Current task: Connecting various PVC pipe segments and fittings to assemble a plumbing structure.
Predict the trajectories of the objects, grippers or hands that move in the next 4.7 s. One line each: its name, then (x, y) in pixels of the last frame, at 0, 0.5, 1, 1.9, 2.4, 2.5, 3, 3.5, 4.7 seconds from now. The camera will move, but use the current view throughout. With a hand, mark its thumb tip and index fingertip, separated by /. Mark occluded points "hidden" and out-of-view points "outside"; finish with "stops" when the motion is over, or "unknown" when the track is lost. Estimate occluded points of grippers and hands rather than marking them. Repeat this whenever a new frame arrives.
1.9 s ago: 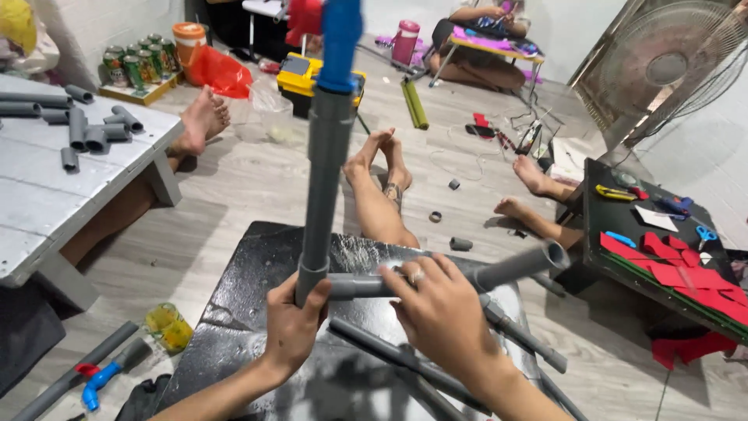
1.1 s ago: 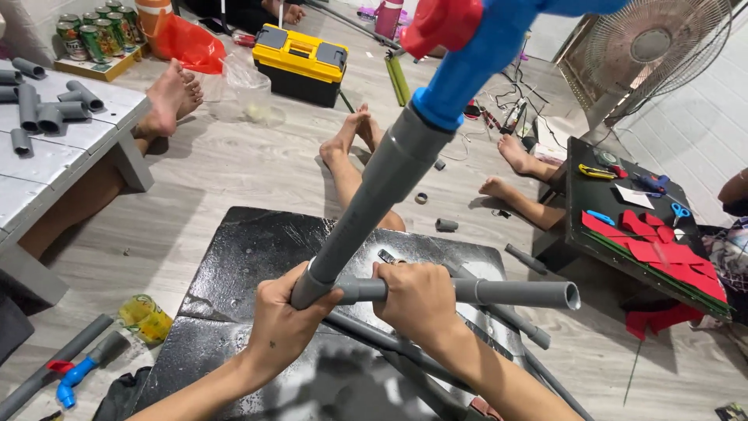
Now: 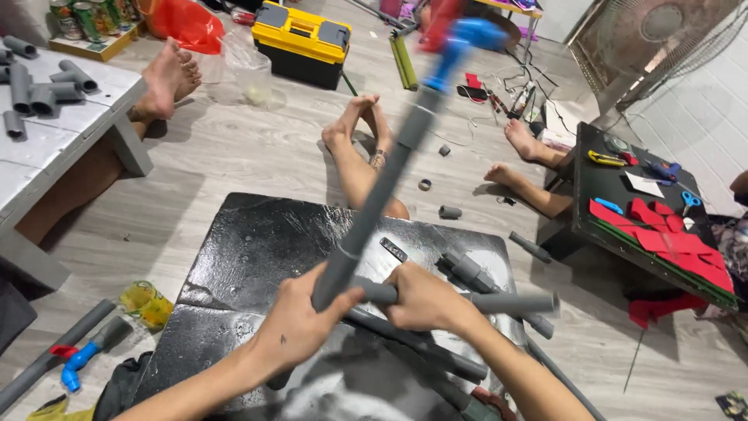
long gray PVC pipe assembly: (348, 251) (350, 249) (369, 262) (305, 218) (322, 227) (321, 227) (345, 260) (349, 272) (335, 290)
blue tap with red handle and gray adapter: (453, 53) (432, 43) (497, 59) (352, 61) (406, 59) (403, 58) (498, 96) (508, 109) (435, 116)
gray PVC tee fitting: (475, 303) (472, 284) (494, 308) (466, 349) (478, 401) (489, 369) (452, 352) (457, 357) (450, 364)
short gray PVC pipe: (386, 294) (394, 283) (405, 299) (550, 333) (450, 290) (428, 276) (392, 318) (397, 333) (392, 344)
short gray PVC pipe: (522, 304) (530, 298) (553, 325) hidden hidden hidden (534, 292) (532, 287) (504, 277)
left hand: (358, 295)/(348, 299) (364, 289)/(362, 288) (371, 304)/(368, 305) (310, 239)/(314, 259) (321, 260)/(316, 277) (321, 256)/(319, 273) (343, 291)/(340, 289) (348, 303)/(353, 293) (361, 329)/(366, 318)
right hand: (392, 310)/(401, 317) (390, 265)/(401, 283) (414, 309)/(416, 308) (419, 420)/outside outside/(459, 399) (439, 375)/(457, 372) (523, 275)/(520, 313) (528, 274)/(522, 311) (512, 264)/(497, 302)

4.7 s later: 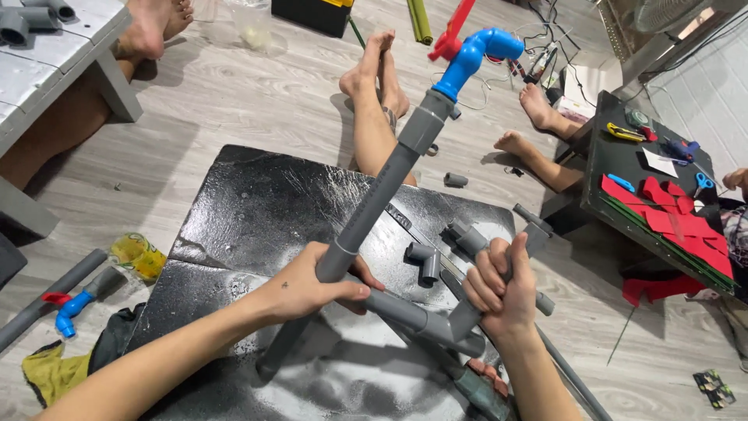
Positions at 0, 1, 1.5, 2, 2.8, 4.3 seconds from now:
long gray PVC pipe assembly: (342, 251) (311, 223) (321, 235) (291, 249) (235, 203) (287, 249)
blue tap with red handle and gray adapter: (464, 64) (365, 16) (405, 21) (380, 64) (219, 47) (23, 263)
gray PVC tee fitting: (456, 331) (440, 288) (446, 303) (419, 307) (441, 277) (494, 245)
short gray PVC pipe: (397, 309) (382, 270) (387, 288) (374, 295) (331, 216) (315, 312)
short gray PVC pipe: (520, 248) (465, 368) (541, 294) (497, 257) (532, 298) (514, 358)
left hand: (369, 293)/(374, 282) (340, 251)/(342, 252) (343, 281)/(357, 274) (282, 248)/(312, 281) (228, 182)/(264, 202) (351, 266)/(363, 225)
right hand: (530, 234)/(510, 273) (420, 291)/(412, 271) (431, 319)/(414, 285) (411, 323)/(390, 291) (432, 285)/(424, 253) (469, 268)/(487, 260)

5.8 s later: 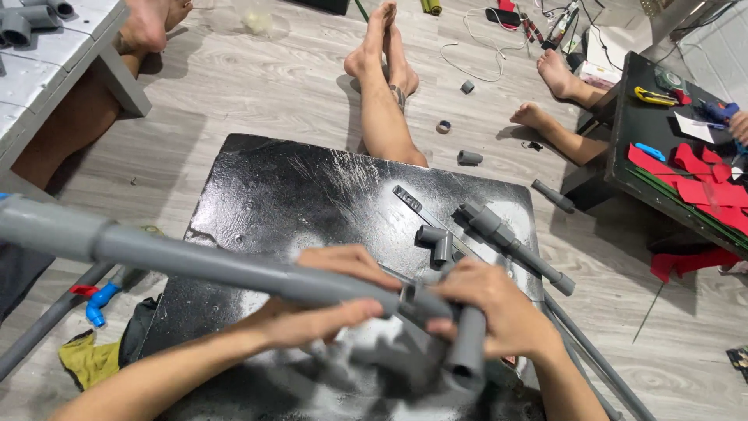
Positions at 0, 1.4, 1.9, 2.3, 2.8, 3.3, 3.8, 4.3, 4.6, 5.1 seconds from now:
long gray PVC pipe assembly: (298, 284) (322, 289) (295, 255) (282, 235) (269, 252) (273, 237) (275, 232) (266, 242) (267, 241) (277, 221)
blue tap with red handle and gray adapter: (14, 219) (28, 284) (11, 242) outside outside outside outside outside outside (5, 163)
gray PVC tee fitting: (435, 306) (471, 285) (503, 265) (496, 256) (500, 262) (489, 254) (483, 255) (491, 260) (497, 256) (488, 270)
short gray PVC pipe: hidden hidden (312, 298) (303, 293) (296, 293) (287, 293) (292, 290) (290, 286) (288, 284) (286, 280)
short gray PVC pipe: (469, 345) (460, 276) (540, 240) (537, 262) (536, 284) (522, 271) (517, 272) (523, 279) (525, 280) (530, 282)
left hand: (374, 313)/(394, 289) (389, 305)/(407, 275) (358, 268)/(383, 239) (338, 247)/(364, 223) (334, 269)/(364, 242) (326, 245)/(354, 223) (324, 241)/(353, 226) (323, 261)/(355, 240) (326, 261)/(357, 238) (333, 253)/(345, 221)
right hand: (434, 332)/(427, 306) (439, 308)/(445, 265) (496, 245)/(502, 212) (479, 264)/(485, 209) (475, 284)/(506, 219) (467, 275)/(478, 232) (458, 275)/(474, 233) (467, 286)/(485, 239) (465, 280)/(492, 241) (461, 299)/(482, 257)

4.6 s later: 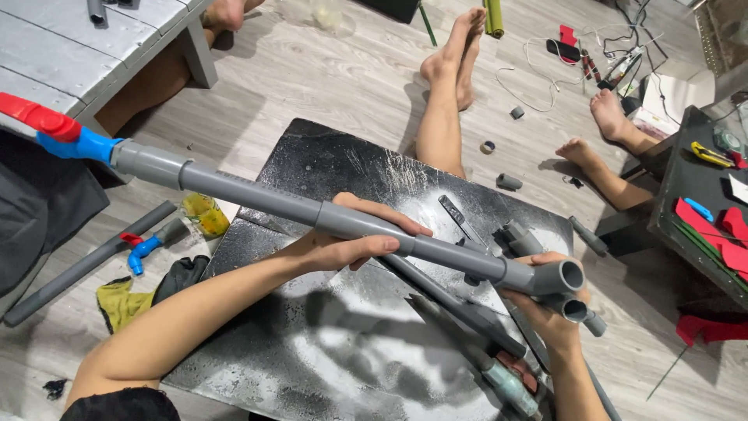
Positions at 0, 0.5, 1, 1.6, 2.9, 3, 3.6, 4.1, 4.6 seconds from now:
long gray PVC pipe assembly: (339, 220) (345, 203) (334, 203) (344, 189) (358, 184) (358, 182) (351, 181) (341, 193) (393, 135)
blue tap with red handle and gray adapter: (84, 144) (136, 106) (125, 98) (135, 77) (194, 65) (188, 51) (193, 50) (169, 89) (221, 28)
gray PVC tee fitting: (541, 278) (534, 290) (523, 290) (538, 284) (549, 314) (551, 322) (545, 331) (544, 296) (558, 239)
short gray PVC pipe: (567, 308) (578, 309) (571, 304) (586, 311) (585, 358) (587, 369) (582, 378) (583, 335) (617, 238)
left hand: (393, 249)/(421, 233) (393, 244)/(407, 216) (388, 242)/(399, 218) (401, 230)/(393, 202) (450, 222)/(428, 224) (445, 222)/(427, 225) (442, 236)/(426, 229) (425, 231)/(415, 232) (478, 121)/(486, 102)
right hand: (503, 296)/(538, 262) (501, 314)/(529, 276) (501, 293)/(498, 265) (515, 299)/(515, 264) (515, 316)/(540, 286) (515, 323)/(540, 294) (510, 326)/(535, 300) (531, 302)/(532, 278) (582, 216)/(548, 236)

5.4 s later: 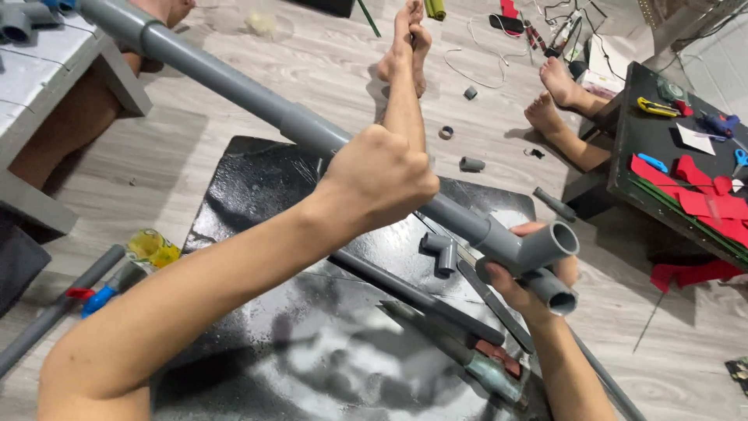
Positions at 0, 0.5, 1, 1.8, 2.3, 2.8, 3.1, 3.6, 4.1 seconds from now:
long gray PVC pipe assembly: (316, 132) (302, 137) (279, 156) (317, 171) (308, 144) (286, 186) (265, 196) (262, 220) (276, 222)
blue tap with red handle and gray adapter: (68, 3) (85, 55) (10, 55) (114, 81) (56, 14) (133, 119) (63, 146) (56, 166) (75, 161)
gray PVC tee fitting: (526, 251) (523, 228) (485, 238) (514, 282) (497, 229) (494, 298) (486, 261) (514, 293) (503, 293)
short gray PVC pipe: hidden hidden hidden (306, 280) (299, 282) (290, 284) (304, 279) hidden hidden
short gray PVC pipe: (552, 292) (537, 268) (439, 295) (454, 254) stops
left hand: (400, 166)/(394, 176) (399, 135)/(389, 126) (376, 174)/(361, 196) (390, 210)/(389, 207) (398, 158)/(389, 174) (355, 237)/(349, 221) (416, 254)/(345, 219) (412, 272)/(360, 243) (425, 277)/(374, 249)
right hand: (483, 265)/(516, 229) (500, 272)/(540, 201) (456, 297)/(482, 233) (496, 247)/(502, 257) (487, 202)/(486, 217) (482, 305)/(510, 321) (487, 287)/(495, 242) (481, 309)/(506, 271) (471, 308)/(493, 273)

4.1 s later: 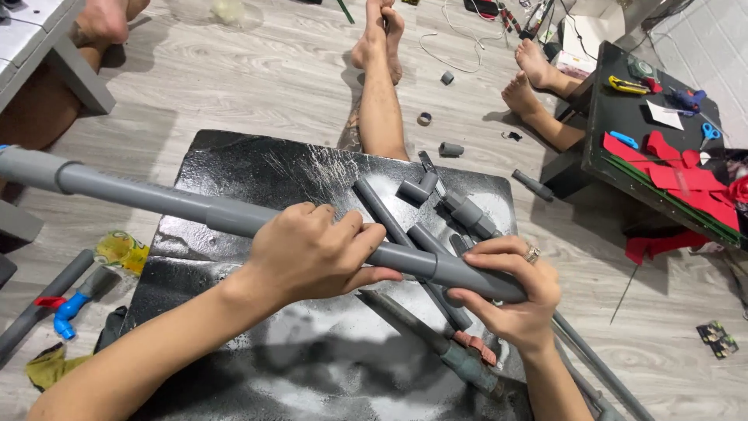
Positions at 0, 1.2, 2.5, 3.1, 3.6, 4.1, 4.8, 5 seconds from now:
long gray PVC pipe assembly: (243, 219) (316, 228) (340, 228) (345, 226) (404, 219) (538, 199) (551, 293) (558, 298)
blue tap with red handle and gray adapter: (6, 161) outside hidden hidden (94, 211) (251, 196) (317, 232) (305, 237)
gray PVC tee fitting: (479, 280) (511, 269) (565, 256) (573, 256) (669, 230) (689, 262) (744, 348) (746, 345)
short gray PVC pipe: hidden (297, 275) (355, 266) (358, 262) (402, 275) (502, 280) stops
left hand: (401, 267)/(348, 242) (332, 247)/(293, 203) (171, 233)/(174, 161) unknown
right hand: (449, 296)/(469, 259) (475, 300)/(499, 250) (545, 280)/(576, 244) (555, 281)/(576, 239) (469, 296)/(505, 210) (495, 256)/(558, 193) (538, 306)/(511, 260) (547, 314)/(521, 267)

